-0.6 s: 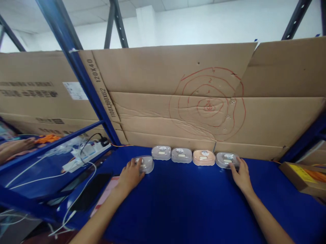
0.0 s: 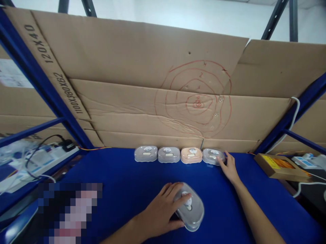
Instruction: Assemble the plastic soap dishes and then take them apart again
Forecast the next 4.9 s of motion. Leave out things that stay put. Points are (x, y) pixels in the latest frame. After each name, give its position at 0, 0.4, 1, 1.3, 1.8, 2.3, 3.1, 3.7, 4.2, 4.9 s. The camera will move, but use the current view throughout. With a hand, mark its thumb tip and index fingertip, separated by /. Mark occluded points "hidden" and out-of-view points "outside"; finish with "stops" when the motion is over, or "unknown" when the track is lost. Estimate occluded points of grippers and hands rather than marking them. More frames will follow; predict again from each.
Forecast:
clear soap dish lid with sticker: (190, 203) (176, 187) (177, 186) (177, 187) (187, 172) (182, 173) (178, 168) stops
gray slotted soap dish tray: (190, 208) (176, 191) (177, 191) (177, 193) (178, 192) (186, 223) (179, 198) (182, 199) (190, 178) (179, 192)
cream soap dish base: hidden hidden hidden hidden (177, 191) (185, 225) (179, 197) (183, 216) (185, 205) (186, 231)
left hand: (178, 228)/(191, 197) (173, 206)/(176, 182) (170, 205)/(177, 181) (174, 205)/(179, 179) (170, 212)/(170, 173) (178, 240)/(186, 209) (175, 222)/(173, 181) (174, 232)/(175, 183) (179, 232)/(178, 213) outside
right hand: (218, 158)/(224, 152) (219, 158)/(223, 153) (215, 160)/(219, 152) (177, 208)/(175, 179) (191, 185)/(190, 169) (188, 185)/(185, 170) (183, 219)/(178, 191) (185, 212)/(181, 189) (195, 189)/(192, 173) (183, 208)/(179, 186)

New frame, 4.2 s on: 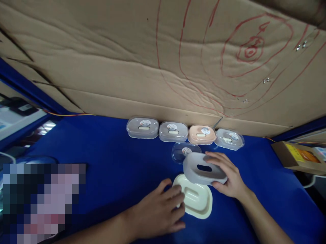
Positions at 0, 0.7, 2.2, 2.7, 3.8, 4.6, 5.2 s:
clear soap dish lid with sticker: (185, 151) (185, 151) (181, 157) (117, 153) (135, 131) (141, 130) (141, 130)
gray slotted soap dish tray: (204, 169) (187, 181) (175, 191) (95, 194) (122, 156) (133, 158) (133, 158)
cream soap dish base: (193, 196) (196, 229) outside (117, 236) (133, 188) (125, 195) (125, 194)
clear soap dish lid with sticker: (143, 125) (143, 125) (143, 125) (143, 125) (143, 125) (143, 125) (171, 129)
gray slotted soap dish tray: (143, 129) (143, 129) (143, 129) (143, 129) (143, 129) (143, 129) (170, 132)
left hand: (186, 225)/(185, 206) outside/(190, 240) (197, 176)/(192, 160) (134, 166)/(133, 152) (148, 143)/(147, 134) (144, 179)/(145, 161) (171, 148)/(173, 131)
right hand: (211, 186)/(206, 163) (190, 197)/(186, 173) (207, 160)/(200, 150) (200, 164)/(196, 153) (197, 165)/(193, 156) (197, 167)/(193, 156) (198, 168)/(193, 157)

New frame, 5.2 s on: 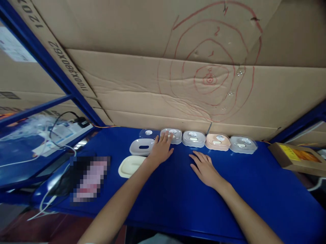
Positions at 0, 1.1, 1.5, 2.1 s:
clear soap dish lid with sticker: (172, 134) (169, 141) (172, 136) (172, 137)
gray slotted soap dish tray: (172, 138) (176, 169) (175, 170) (171, 164)
cream soap dish base: hidden (176, 170) (176, 171) (175, 178)
left hand: (171, 148)/(172, 135) (163, 152)/(170, 139) (167, 142)/(175, 134) (171, 170)/(170, 150)
right hand: (192, 165)/(189, 156) (183, 181)/(183, 157) (183, 181)/(181, 159) (181, 180)/(183, 156)

